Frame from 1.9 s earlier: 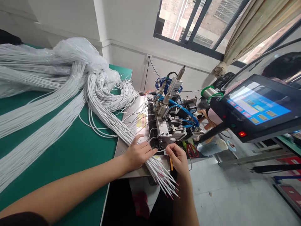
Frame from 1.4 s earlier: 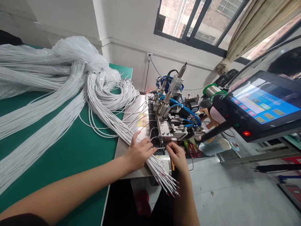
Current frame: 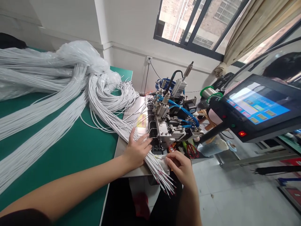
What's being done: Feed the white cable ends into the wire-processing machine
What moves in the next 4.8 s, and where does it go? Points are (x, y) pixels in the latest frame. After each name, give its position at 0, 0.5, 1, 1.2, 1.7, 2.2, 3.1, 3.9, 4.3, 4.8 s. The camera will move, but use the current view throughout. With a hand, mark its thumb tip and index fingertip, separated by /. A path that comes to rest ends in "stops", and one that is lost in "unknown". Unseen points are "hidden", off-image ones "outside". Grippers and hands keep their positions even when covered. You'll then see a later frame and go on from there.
white cable: (159, 156) (159, 150) (158, 151) (158, 153) (161, 149) (160, 148) (154, 138) hidden hidden hidden
white cable: hidden hidden hidden hidden hidden hidden hidden (164, 153) (162, 152) (159, 148)
left hand: (147, 149)/(152, 148) (148, 149)/(155, 146) (152, 151)/(154, 152) (153, 153)/(154, 153) (150, 151)/(158, 149) (148, 153)/(158, 148) (147, 150)/(154, 148) (154, 154)/(158, 153) (154, 152)/(158, 150) (148, 152)/(156, 148)
right hand: (167, 158)/(166, 160) (167, 151)/(165, 155) (164, 148)/(163, 151) (164, 149)/(164, 153) (166, 147)/(166, 152) (165, 146)/(168, 153) (173, 150)/(172, 156) (173, 152)/(170, 151) (170, 152)/(168, 153) (165, 146)/(167, 152)

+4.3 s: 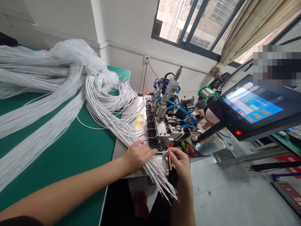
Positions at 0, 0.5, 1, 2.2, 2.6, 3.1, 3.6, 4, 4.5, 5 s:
white cable: (161, 153) (158, 148) (158, 148) (153, 139) hidden hidden hidden hidden hidden hidden
white cable: hidden hidden hidden (162, 152) (160, 150) (160, 149) (158, 148) (157, 149) (152, 139) hidden
left hand: (152, 153)/(157, 150) (147, 153)/(155, 148) (146, 152)/(154, 149) (149, 152)/(158, 148) (150, 151)/(150, 153) (147, 153)/(156, 149) (146, 153)/(153, 149) (145, 152)/(152, 150) (147, 152)/(155, 151) (151, 159)/(159, 154)
right hand: (169, 151)/(167, 152) (164, 146)/(166, 152) (164, 147)/(165, 153) (168, 154)/(166, 152) (168, 149)/(165, 147) (165, 149)/(165, 150) (163, 146)/(165, 152) (166, 148)/(166, 154) (169, 156)/(168, 160) (170, 160)/(167, 157)

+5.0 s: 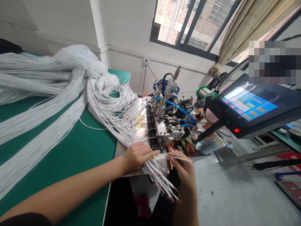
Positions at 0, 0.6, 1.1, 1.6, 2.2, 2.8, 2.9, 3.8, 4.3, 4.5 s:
white cable: (167, 156) (164, 153) (163, 153) (162, 148) (157, 146) (153, 137) hidden hidden hidden hidden
left hand: (152, 157)/(160, 152) (151, 156)/(150, 158) (153, 155)/(154, 155) (150, 156)/(157, 149) (147, 153)/(152, 149) (148, 151)/(155, 148) (148, 151)/(156, 149) (148, 151)/(152, 153) (148, 153)/(156, 148) (147, 154)/(155, 147)
right hand: (170, 158)/(167, 155) (178, 151)/(175, 149) (176, 151)/(172, 148) (168, 149)/(167, 148) (164, 145)/(166, 150) (170, 149)/(169, 154) (169, 154)/(167, 153) (168, 148)/(165, 147) (164, 146)/(165, 150) (164, 145)/(166, 150)

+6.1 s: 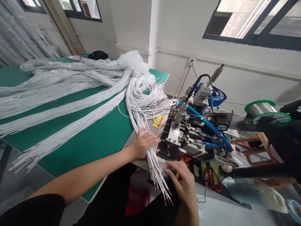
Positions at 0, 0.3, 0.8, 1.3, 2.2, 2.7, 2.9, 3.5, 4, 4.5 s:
bundle of white cables: (140, 124) (137, 124) (134, 122) (130, 125) (135, 125) (135, 128) (137, 125) stops
white cable: hidden hidden hidden (160, 168) (167, 161) (164, 154) (164, 152) (163, 152) (163, 151) hidden
left hand: (159, 147)/(159, 142) (158, 148)/(158, 147) (155, 149)/(159, 148) (150, 153)/(159, 154) (152, 158)/(160, 156) (153, 161)/(159, 152) (154, 160)/(159, 151) (152, 156)/(158, 151) (150, 153)/(156, 152) (154, 153)/(159, 153)
right hand: (168, 170)/(166, 164) (161, 170)/(155, 164) (145, 172)/(152, 161) (168, 173)/(172, 165) (180, 166)/(175, 162) (173, 158)/(171, 159) (172, 156)/(170, 160) (171, 155)/(170, 161) (173, 155)/(172, 162) (164, 170)/(165, 166)

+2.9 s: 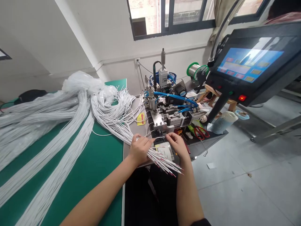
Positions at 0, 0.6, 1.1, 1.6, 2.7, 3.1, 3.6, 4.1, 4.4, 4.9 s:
white cable: hidden hidden hidden (160, 147) (159, 139) (160, 137) (159, 138) (156, 134) hidden hidden
left hand: (155, 149)/(155, 139) (152, 147)/(154, 140) (150, 147)/(153, 142) (151, 143)/(155, 140) (151, 143)/(157, 140) (149, 145)/(157, 138) (148, 145)/(156, 139) (150, 143)/(156, 139) stops
right hand: (166, 135)/(167, 140) (165, 135)/(168, 140) (167, 135)/(170, 141) (166, 148)/(165, 146) (166, 137)/(165, 139) (166, 135)/(167, 139) (165, 136)/(168, 141) (172, 144)/(171, 146) (165, 149)/(162, 147) (170, 136)/(168, 136)

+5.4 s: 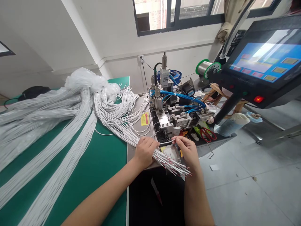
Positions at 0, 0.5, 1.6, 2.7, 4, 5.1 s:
white cable: (166, 143) (165, 139) (158, 132) hidden hidden hidden
left hand: (157, 146)/(158, 147) (156, 146)/(160, 141) (156, 144)/(160, 139) (157, 145)/(160, 140) (155, 147)/(162, 142) (154, 146)/(159, 141)
right hand: (176, 138)/(172, 139) (172, 137)/(173, 140) (180, 140)/(180, 145) (173, 140)/(172, 141) (173, 138)/(172, 139) (176, 137)/(176, 144)

